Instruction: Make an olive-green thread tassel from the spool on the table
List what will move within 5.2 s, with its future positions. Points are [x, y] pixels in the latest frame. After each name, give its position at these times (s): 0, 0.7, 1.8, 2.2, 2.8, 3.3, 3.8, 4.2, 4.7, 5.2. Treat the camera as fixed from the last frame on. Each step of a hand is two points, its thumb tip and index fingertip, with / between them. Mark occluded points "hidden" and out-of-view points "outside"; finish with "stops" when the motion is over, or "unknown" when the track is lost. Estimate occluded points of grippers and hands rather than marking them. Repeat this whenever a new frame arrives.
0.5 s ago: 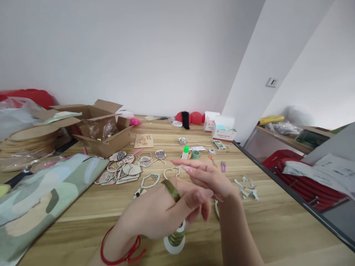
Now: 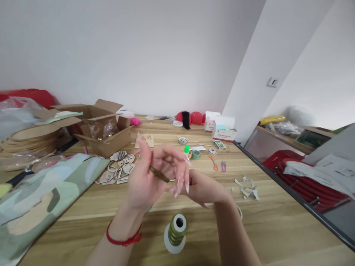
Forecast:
coil of olive-green thread: [159, 174] [154, 164] [175, 182] [171, 182] [153, 172] [175, 192] [146, 162] [149, 161] [141, 152] [120, 156]
left hand: [144, 138]/[186, 167] [130, 130]/[165, 123] unknown
right hand: [171, 191]/[168, 185] [187, 191]/[195, 192] [182, 173]/[186, 179] [188, 172]/[193, 176] [196, 161]/[200, 165] [178, 163]/[183, 167] [190, 164]/[187, 171] [211, 151]/[214, 170] [223, 146]/[225, 169] [223, 144]/[231, 172]

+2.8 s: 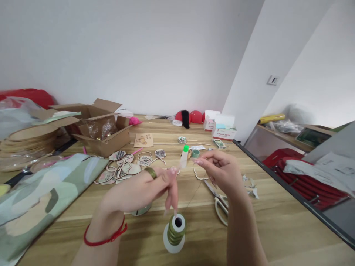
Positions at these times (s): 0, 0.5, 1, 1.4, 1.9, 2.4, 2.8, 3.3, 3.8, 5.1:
coil of olive-green thread: [151, 172] [173, 192] [143, 162] [147, 161] [138, 152] [117, 156] [124, 155] [111, 152] [106, 156] [164, 174]
left hand: [180, 172]/[179, 215] [189, 185]/[209, 261] [128, 134]/[165, 130] [174, 152]/[174, 177] [159, 140]/[159, 129] [108, 145]/[99, 133] [126, 137]/[129, 124] [95, 131]/[83, 118] [90, 132]/[89, 114] [159, 136]/[193, 144]
right hand: [194, 160]/[198, 164] [177, 162]/[181, 166] [189, 164]/[186, 170] [210, 150]/[213, 169] [222, 145]/[224, 168] [222, 143]/[230, 171] [223, 142]/[232, 169] [224, 143]/[236, 169] [228, 142]/[239, 170] unknown

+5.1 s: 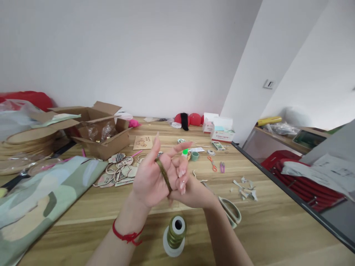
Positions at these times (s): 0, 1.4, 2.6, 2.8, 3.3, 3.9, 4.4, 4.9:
olive-green thread spool: [175, 235] [175, 235] [175, 235] [175, 235] [175, 235] [177, 197] [158, 212] [158, 212]
coil of olive-green thread: [164, 176] [172, 188] [165, 176] [165, 174] [151, 181] [145, 197] [150, 188] [166, 186]
left hand: [159, 139]/[193, 147] [190, 162]/[209, 202] [168, 146]/[197, 154] [170, 147]/[198, 156] [155, 146]/[183, 159] [147, 158]/[177, 174] [153, 149]/[180, 167] [167, 152]/[184, 175]

